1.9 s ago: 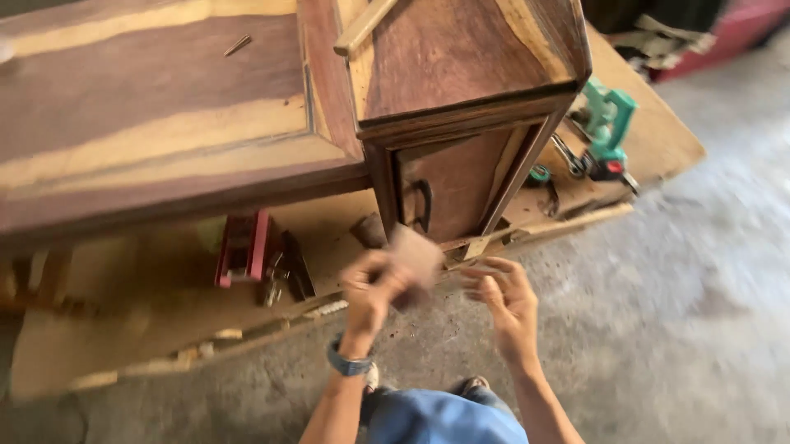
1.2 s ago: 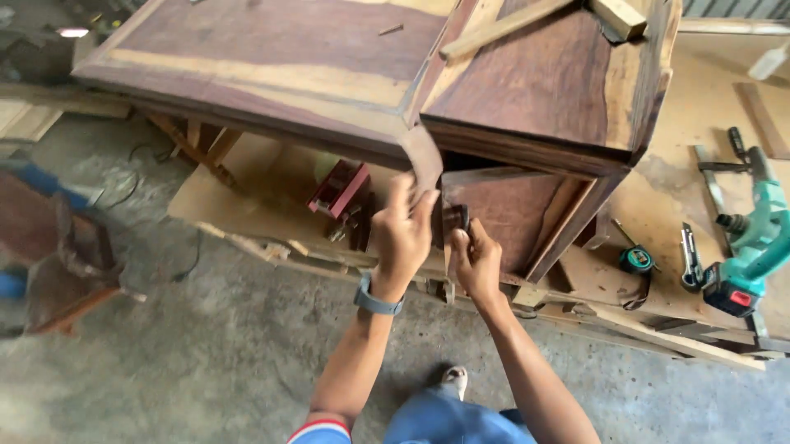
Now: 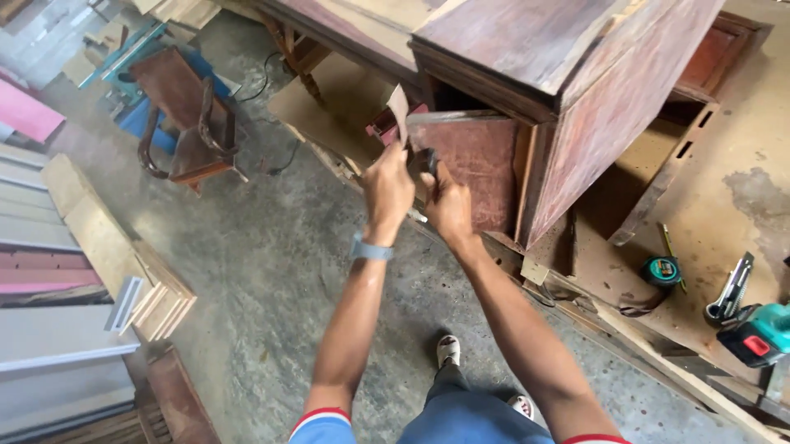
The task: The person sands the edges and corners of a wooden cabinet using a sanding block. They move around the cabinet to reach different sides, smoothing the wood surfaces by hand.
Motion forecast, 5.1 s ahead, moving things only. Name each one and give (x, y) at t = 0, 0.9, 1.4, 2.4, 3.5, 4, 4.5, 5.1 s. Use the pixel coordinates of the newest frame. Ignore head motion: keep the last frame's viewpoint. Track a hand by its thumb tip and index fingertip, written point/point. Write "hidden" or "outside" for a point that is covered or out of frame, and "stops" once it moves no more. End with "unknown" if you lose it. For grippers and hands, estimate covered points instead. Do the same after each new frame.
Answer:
sandpaper sheet: (399, 113) (417, 87) (415, 82) (402, 86) (408, 134) (416, 137) (428, 133) (427, 122)
left hand: (404, 150)/(407, 127) (396, 140)/(410, 98) (398, 135)/(408, 98) (395, 141)/(404, 102) (432, 128)/(421, 125) (415, 115)/(397, 112) (423, 114)/(407, 116) (421, 105)/(403, 106)

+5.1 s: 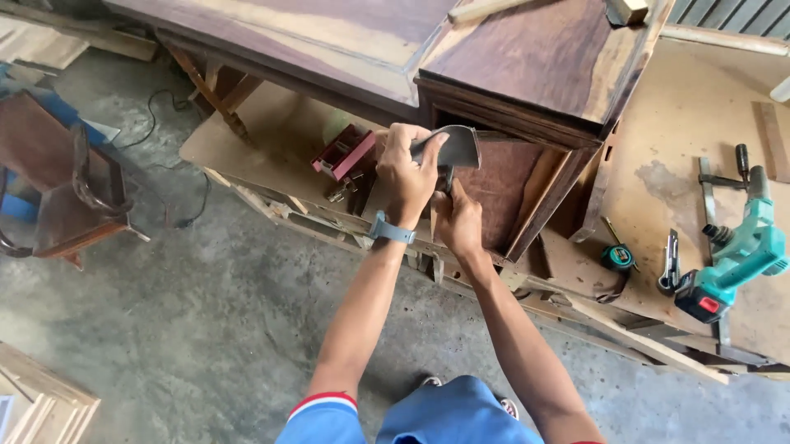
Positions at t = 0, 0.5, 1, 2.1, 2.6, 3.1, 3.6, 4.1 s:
sandpaper sheet: (454, 148) (442, 139) (435, 127) (429, 133) (432, 131) (433, 114) (378, 172) (406, 246)
wooden cabinet door with black handle: (501, 191) (503, 185) (497, 189) (495, 184) (496, 185) (495, 183) (492, 172) (487, 175)
left hand: (446, 132)/(424, 134) (443, 147)/(414, 139) (439, 140)/(409, 139) (434, 137)/(407, 143) (439, 136)/(413, 140) (436, 122)/(407, 120) (375, 165)/(365, 170) (392, 241)/(393, 249)
right hand: (439, 186)/(439, 193) (438, 186)/(439, 195) (437, 182)/(437, 190) (435, 178)/(438, 185) (434, 178)/(436, 184) (431, 174)/(434, 181) (439, 160)/(441, 170) (472, 219)/(470, 214)

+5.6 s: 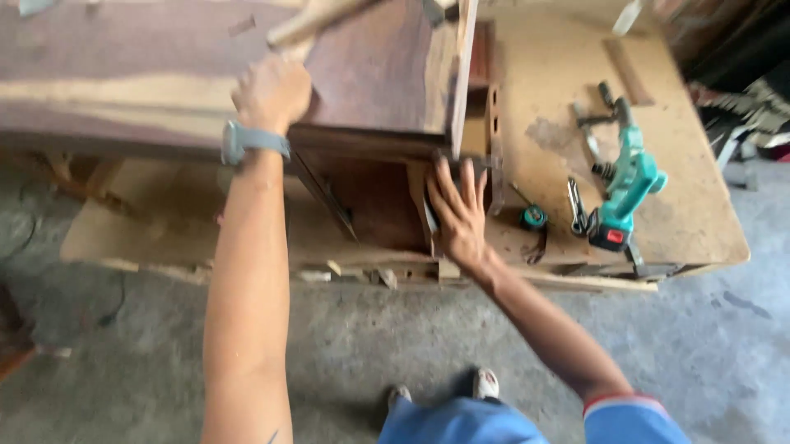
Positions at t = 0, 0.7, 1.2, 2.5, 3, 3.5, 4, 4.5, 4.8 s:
sandpaper sheet: (459, 175) (464, 191) (491, 139) (472, 186) (499, 122) (471, 146) (424, 177) (438, 180) (436, 181)
left hand: (284, 58)/(285, 76) (294, 54)/(294, 76) (299, 53)/(304, 70) (299, 54)/(301, 72) (302, 54)/(304, 80) (307, 58)/(307, 65) (300, 49)/(301, 77) (330, 63)/(315, 59) (289, 103)/(316, 92)
right hand: (431, 204)/(428, 174) (433, 204)/(438, 182) (444, 177)/(450, 149) (439, 200)/(446, 175) (440, 159)/(452, 135) (430, 168)/(438, 147) (419, 169)/(434, 150) (432, 172)/(438, 160) (436, 157)/(478, 170)

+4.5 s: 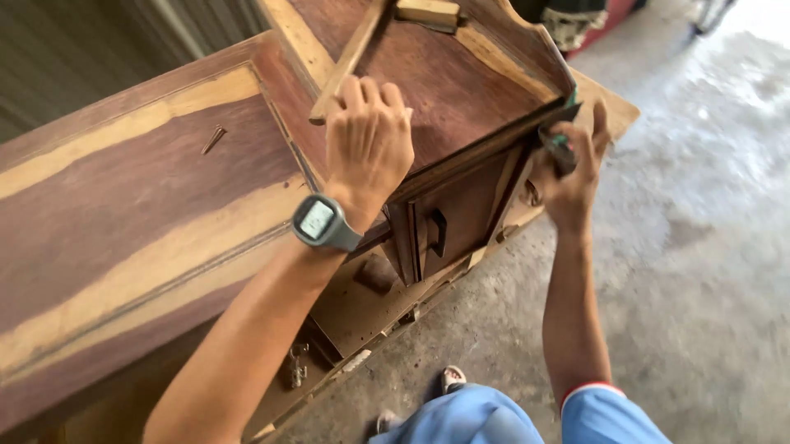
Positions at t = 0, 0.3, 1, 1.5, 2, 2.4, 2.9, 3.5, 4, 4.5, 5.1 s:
sandpaper sheet: (558, 148) (552, 151) (473, 191) (498, 185) (418, 208) (404, 222) (518, 170) (503, 176) (493, 186) (431, 211) (453, 202)
left hand: (403, 110)/(381, 117) (422, 156)/(417, 138) (373, 198)/(411, 150) (364, 200)/(402, 156) (361, 199)/(401, 155) (363, 197)/(401, 155) (369, 195)/(405, 155) (371, 195)/(407, 155) (371, 197)/(406, 157) (370, 196)/(408, 152) (362, 138)/(408, 142)
right hand: (538, 149)/(552, 131) (555, 127)/(583, 120) (469, 159)/(497, 158) (477, 161)/(488, 160) (430, 184)/(476, 200) (413, 193)/(430, 198) (509, 151)/(513, 153) (500, 156)/(501, 161) (476, 168)/(480, 174) (418, 197)/(434, 207) (436, 186)/(450, 184)

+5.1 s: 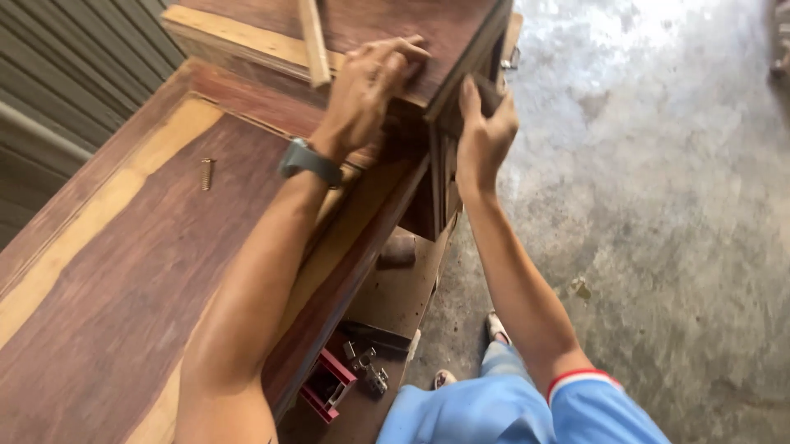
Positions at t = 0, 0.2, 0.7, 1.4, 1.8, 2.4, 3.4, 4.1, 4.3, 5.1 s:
sandpaper sheet: (485, 94) (476, 112) (471, 201) (392, 183) (329, 103) (230, 68) (232, 77) (213, 62) (248, 72) (290, 94)
left hand: (403, 53)/(430, 52) (408, 59)/(433, 55) (403, 85)/(407, 89) (405, 202)/(376, 167) (334, 96)/(304, 105) (239, 64)/(215, 78) (241, 75)/(222, 84) (219, 65)/(197, 56) (259, 75)/(251, 76) (290, 84)/(267, 89)
right hand: (466, 85)/(471, 83) (457, 102)/(465, 105) (453, 193)/(459, 187) (444, 167)/(424, 156) (409, 6)/(407, 16) (413, 2)/(408, 16) (409, 9)/(403, 20) (413, 8)/(406, 18) (413, 6)/(407, 19) (412, 8)/(414, 24)

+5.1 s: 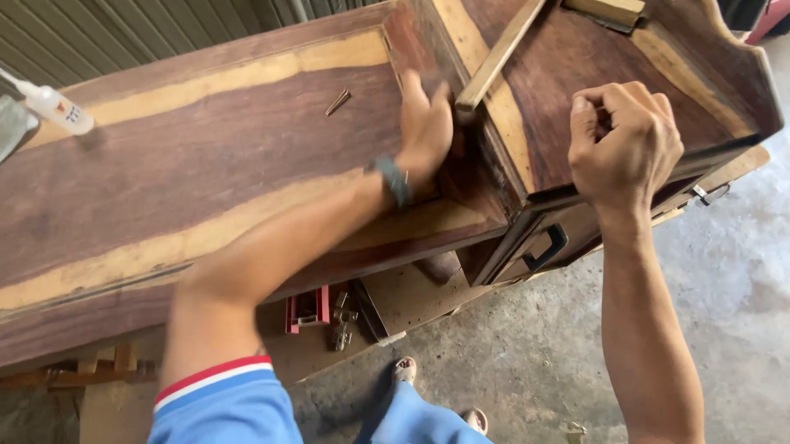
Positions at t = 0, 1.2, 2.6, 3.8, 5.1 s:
sandpaper sheet: (434, 86) (456, 125) (496, 198) (462, 139) (470, 173)
left hand: (439, 80)/(422, 69) (463, 127)/(431, 103) (496, 193)/(471, 165) (462, 145)/(453, 128) (483, 202)/(491, 169)
right hand: (586, 95)/(578, 109) (586, 96)/(578, 112) (586, 94)/(580, 116) (593, 94)/(585, 107) (592, 90)/(599, 120)

